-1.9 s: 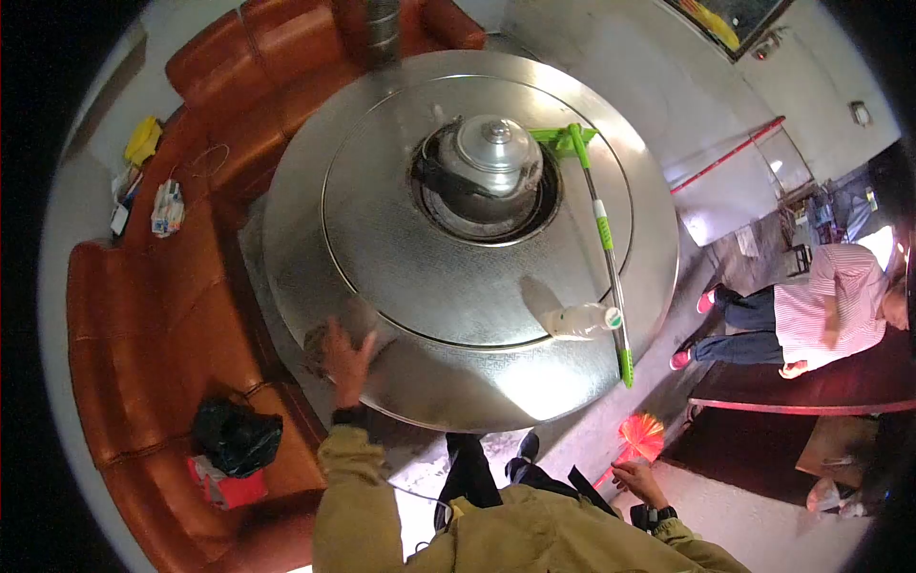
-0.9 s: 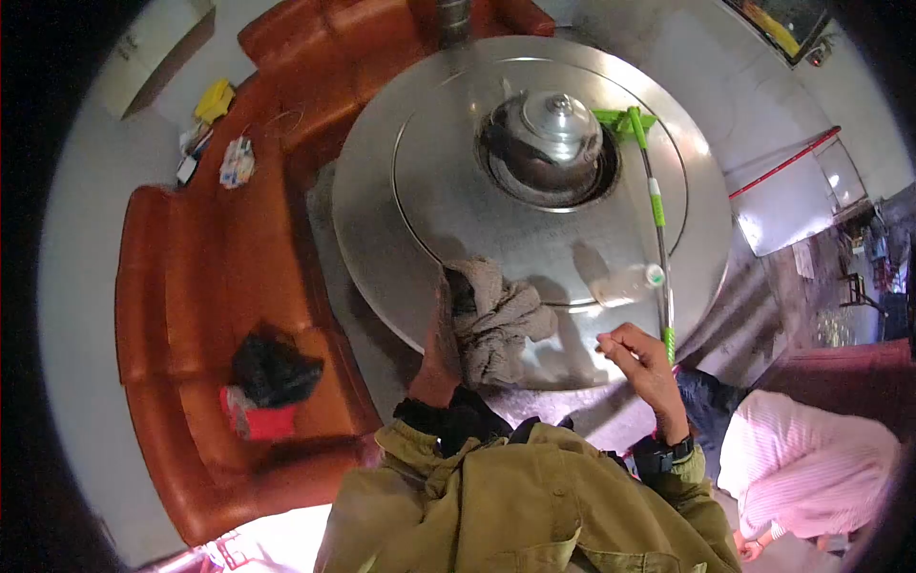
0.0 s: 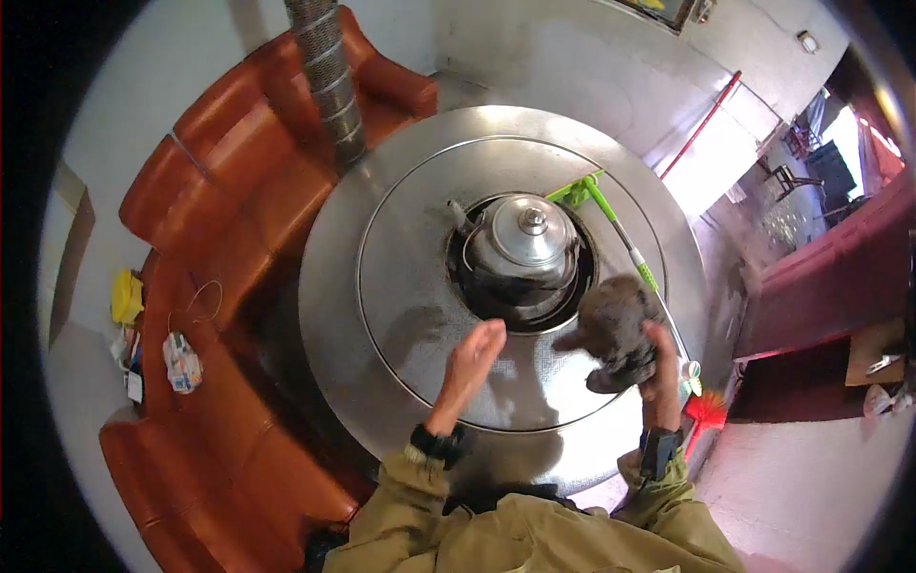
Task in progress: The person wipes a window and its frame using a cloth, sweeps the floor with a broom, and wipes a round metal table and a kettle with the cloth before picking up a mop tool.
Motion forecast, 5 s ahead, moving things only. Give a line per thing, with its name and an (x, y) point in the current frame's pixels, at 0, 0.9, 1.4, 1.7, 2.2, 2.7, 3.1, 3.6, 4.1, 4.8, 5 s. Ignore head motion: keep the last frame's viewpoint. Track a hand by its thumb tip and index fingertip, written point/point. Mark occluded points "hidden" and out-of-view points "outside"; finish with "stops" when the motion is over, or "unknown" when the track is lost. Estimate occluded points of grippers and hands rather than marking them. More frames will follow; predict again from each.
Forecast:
gray cloth: (615, 329) (526, 187) (544, 188) (572, 224) (583, 229) (578, 259) (499, 182) (507, 215) (472, 206) (511, 144) (508, 128)
left hand: (499, 332)/(498, 322) (540, 233)/(528, 204) (540, 231)/(526, 206) (537, 235)/(528, 207) (566, 277)/(543, 227) (534, 259)/(556, 257) (507, 160)/(504, 157) (521, 223)/(509, 212) (452, 189)/(459, 189) (485, 133)/(495, 130) (483, 193)/(465, 170)
right hand: (652, 322)/(637, 315) (528, 195)/(529, 179) (549, 217)/(550, 201) (566, 259)/(570, 247) (596, 222)/(599, 222) (571, 272)/(581, 249) (525, 236)/(539, 213) (540, 247)/(540, 215) (528, 257)/(532, 220) (519, 156)/(517, 141) (532, 137)/(528, 126)

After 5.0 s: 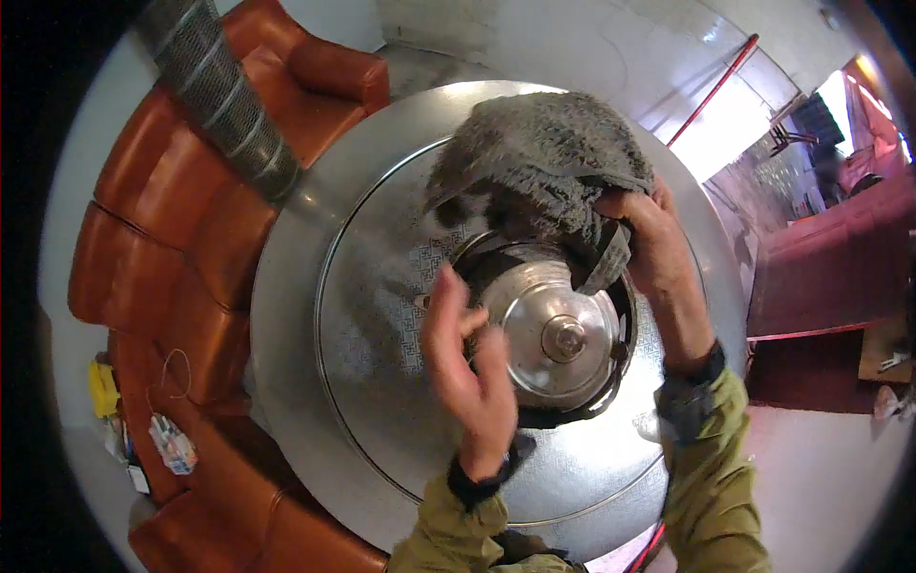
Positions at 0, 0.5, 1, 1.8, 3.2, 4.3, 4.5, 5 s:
gray cloth: (544, 172) (473, 287) (550, 252) (585, 260) (452, 329) (466, 340) (513, 370) (545, 316)
green squeegee mop with metal handle: (687, 307) (687, 307) (687, 307) (712, 290) (730, 351) stops
left hand: (508, 319)/(467, 276) (593, 356)/(597, 320) (593, 349)/(594, 324) (545, 303)/(524, 263) (440, 326)/(438, 309) (445, 320)/(446, 299) (444, 316)/(446, 300) (479, 321)/(439, 293)
right hand: (603, 200)/(584, 165) (507, 299)/(485, 266) (567, 266)/(568, 243) (588, 270)/(605, 257) (508, 383)/(497, 353) (492, 370)/(482, 339) (534, 400)/(538, 374) (555, 332)/(579, 303)

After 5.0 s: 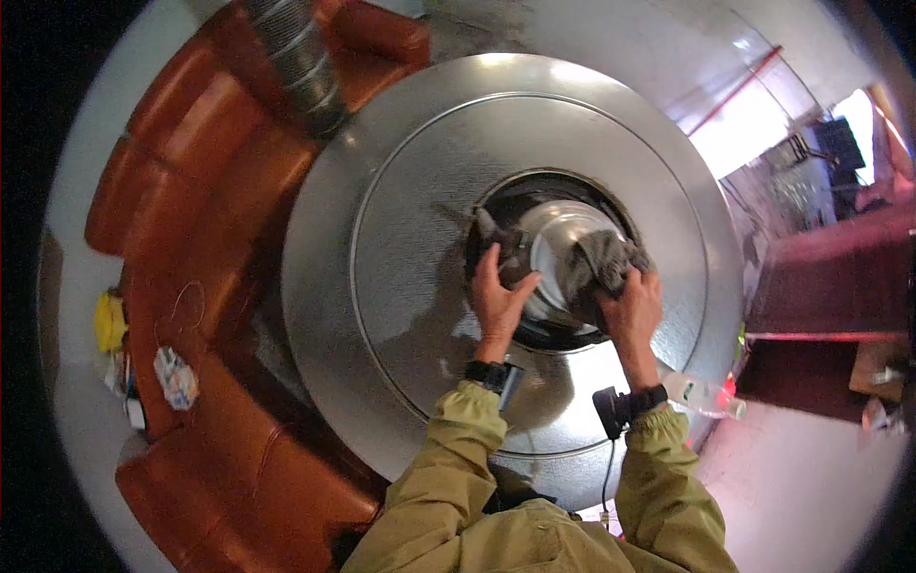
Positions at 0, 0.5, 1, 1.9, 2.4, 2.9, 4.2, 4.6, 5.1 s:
gray cloth: (603, 272) (568, 407) (570, 522) (566, 466) (667, 469) (695, 421) hidden hidden hidden
left hand: (537, 272)/(498, 243) (520, 281)/(491, 254) (563, 500)/(573, 476) (563, 460)/(544, 432) (654, 458)/(650, 432) (692, 396)/(698, 374) (729, 321)/(712, 316) (731, 337)/(716, 335) (679, 318)/(680, 304)
right hand: (603, 290)/(627, 266) (566, 437)/(571, 401) (561, 511)/(563, 489) (641, 572)/(642, 566) (709, 520)/(711, 510) (756, 448)/(754, 439) (756, 345)/(752, 342) (742, 350)/(738, 346) (702, 412)/(704, 417)

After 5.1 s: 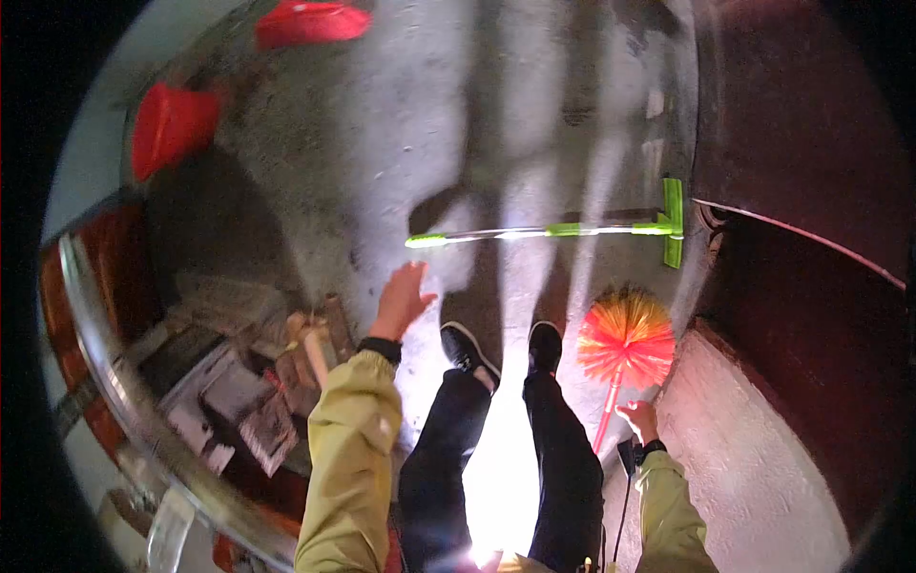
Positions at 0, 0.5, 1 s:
green squeegee mop with metal handle: (551, 231) (563, 243) (558, 311)
red and yellow long-handled duster: (625, 342) (619, 346) (713, 307)
left hand: (432, 292)/(425, 259) (513, 258)/(508, 241) (509, 360)/(485, 343)
right hand: (613, 404)/(629, 403) (606, 378)/(634, 371) (678, 376)/(696, 353)

